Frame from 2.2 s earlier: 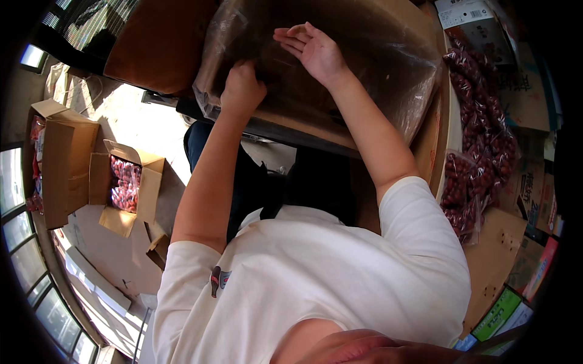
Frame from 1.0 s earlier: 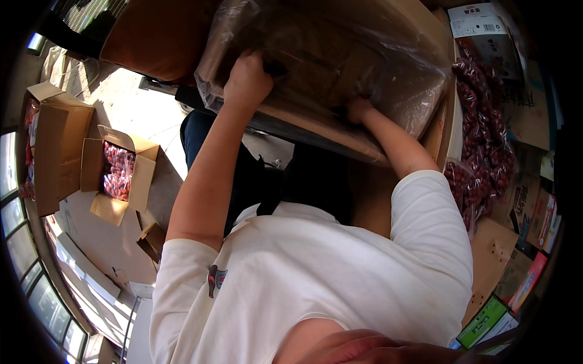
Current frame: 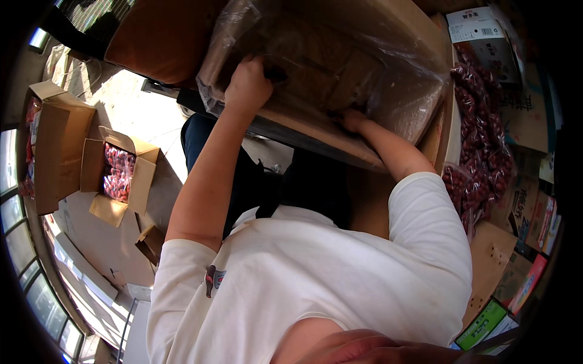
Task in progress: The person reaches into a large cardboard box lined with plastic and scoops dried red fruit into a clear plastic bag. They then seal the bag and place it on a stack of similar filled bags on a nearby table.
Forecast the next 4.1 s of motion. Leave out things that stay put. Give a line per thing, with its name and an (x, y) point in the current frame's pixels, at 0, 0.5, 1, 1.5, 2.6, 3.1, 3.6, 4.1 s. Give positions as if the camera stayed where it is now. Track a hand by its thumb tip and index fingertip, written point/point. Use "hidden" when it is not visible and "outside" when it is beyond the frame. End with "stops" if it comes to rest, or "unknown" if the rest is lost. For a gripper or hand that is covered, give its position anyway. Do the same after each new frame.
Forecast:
handful of dried red dates: hidden hidden (352, 87) (310, 47) hidden hidden hidden hidden
right hand: (336, 118)/(332, 113) (335, 117)/(333, 113) (341, 81)/(342, 84) (318, 27)/(307, 38) (339, 117)/(339, 114) (335, 118)/(331, 106) (327, 122)/(325, 113) (335, 123)/(330, 111)

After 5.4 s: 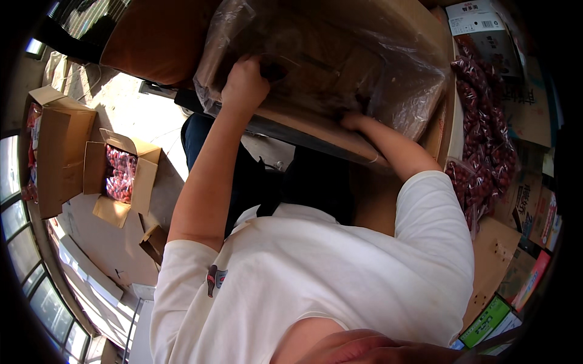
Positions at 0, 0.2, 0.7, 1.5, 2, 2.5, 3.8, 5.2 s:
small clear plastic bag: (274, 69) (273, 69) (273, 69) (274, 69) (274, 69) (274, 69) (273, 70) (282, 93)
handful of dried red dates: hidden hidden (348, 105) (379, 58) (353, 31) (281, 44) hidden hidden
left hand: (256, 75)/(260, 57) (256, 76)/(259, 58) (258, 74)/(261, 57) (256, 75)/(259, 58) (256, 75)/(259, 58) (257, 74)/(259, 58) (258, 72)/(263, 59) (262, 94)/(280, 84)
right hand: (339, 122)/(341, 118) (337, 121)/(341, 116) (344, 105)/(350, 101) (373, 60)/(379, 55) (342, 18)/(345, 23) (286, 26)/(277, 30) (334, 95)/(325, 88) (241, 63)/(238, 57)

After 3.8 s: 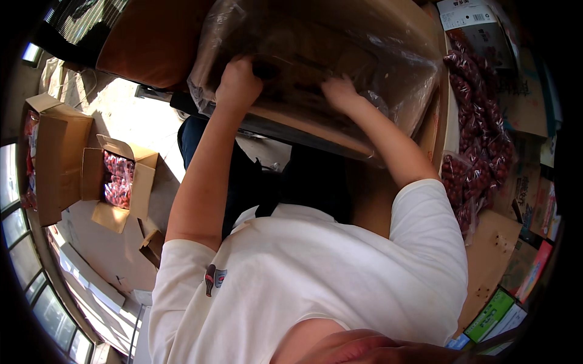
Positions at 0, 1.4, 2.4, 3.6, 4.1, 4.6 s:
small clear plastic bag: (267, 70) (276, 93) (284, 92) (266, 73) stops
left hand: (252, 73)/(257, 59) (256, 93)/(274, 83) (261, 91)/(285, 75) (254, 71)/(255, 57) (254, 72)/(257, 58) (245, 74)/(247, 60)
right hand: (328, 94)/(319, 87) (236, 65)/(232, 59) (248, 73)/(242, 70) (334, 104)/(333, 99) (307, 97)/(307, 90) (299, 93)/(295, 77)

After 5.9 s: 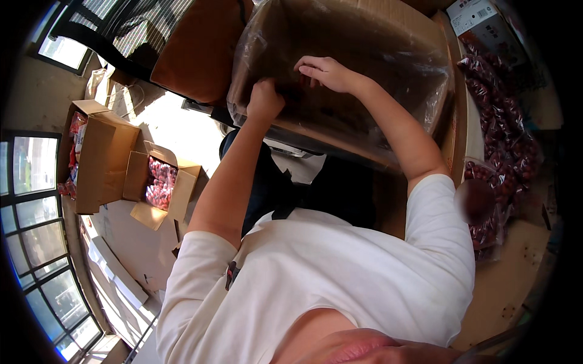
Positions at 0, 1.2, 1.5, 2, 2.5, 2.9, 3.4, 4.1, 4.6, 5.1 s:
right hand: (303, 70)/(303, 70) (329, 89)/(324, 80) (319, 79)/(317, 72) (319, 101)/(318, 98) (327, 74)/(328, 66) (364, 128)/(365, 128) (359, 110)/(353, 106) (346, 120)/(335, 119) (345, 101)/(343, 93) (305, 83)/(299, 76)

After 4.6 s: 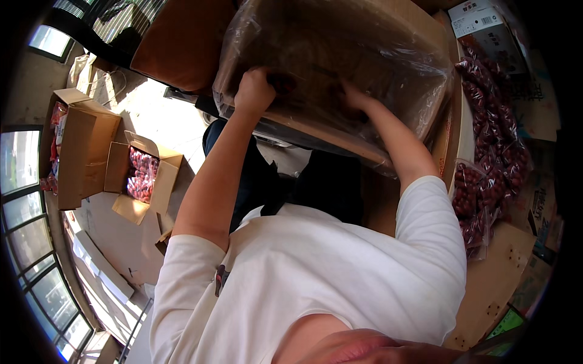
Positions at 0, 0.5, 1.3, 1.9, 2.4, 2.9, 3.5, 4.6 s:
right hand: (336, 93)/(334, 85) (297, 73)/(291, 66) (327, 75)/(326, 71) (348, 82)/(349, 78) (359, 102)/(358, 95) (325, 68)/(327, 58) (309, 104)/(307, 102) (305, 103)/(298, 100)

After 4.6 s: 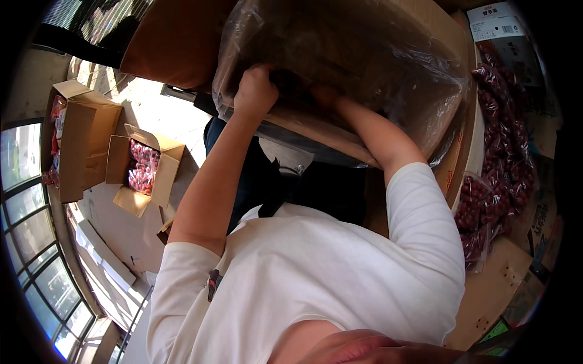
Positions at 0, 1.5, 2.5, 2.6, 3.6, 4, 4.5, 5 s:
large clear plastic box liner: (353, 76) (358, 83) (357, 83) (357, 82) (355, 83) (353, 84) (346, 91) (346, 91)
handful of dried red dates: hidden hidden hidden hidden hidden (379, 100) (360, 77) (336, 64)
right hand: (312, 98)/(305, 94) (373, 119)/(365, 107) (364, 124)/(363, 119) (364, 124)/(363, 119) (366, 127)/(367, 127) (372, 108)/(374, 106) (357, 66)/(355, 66) (335, 64)/(330, 63)

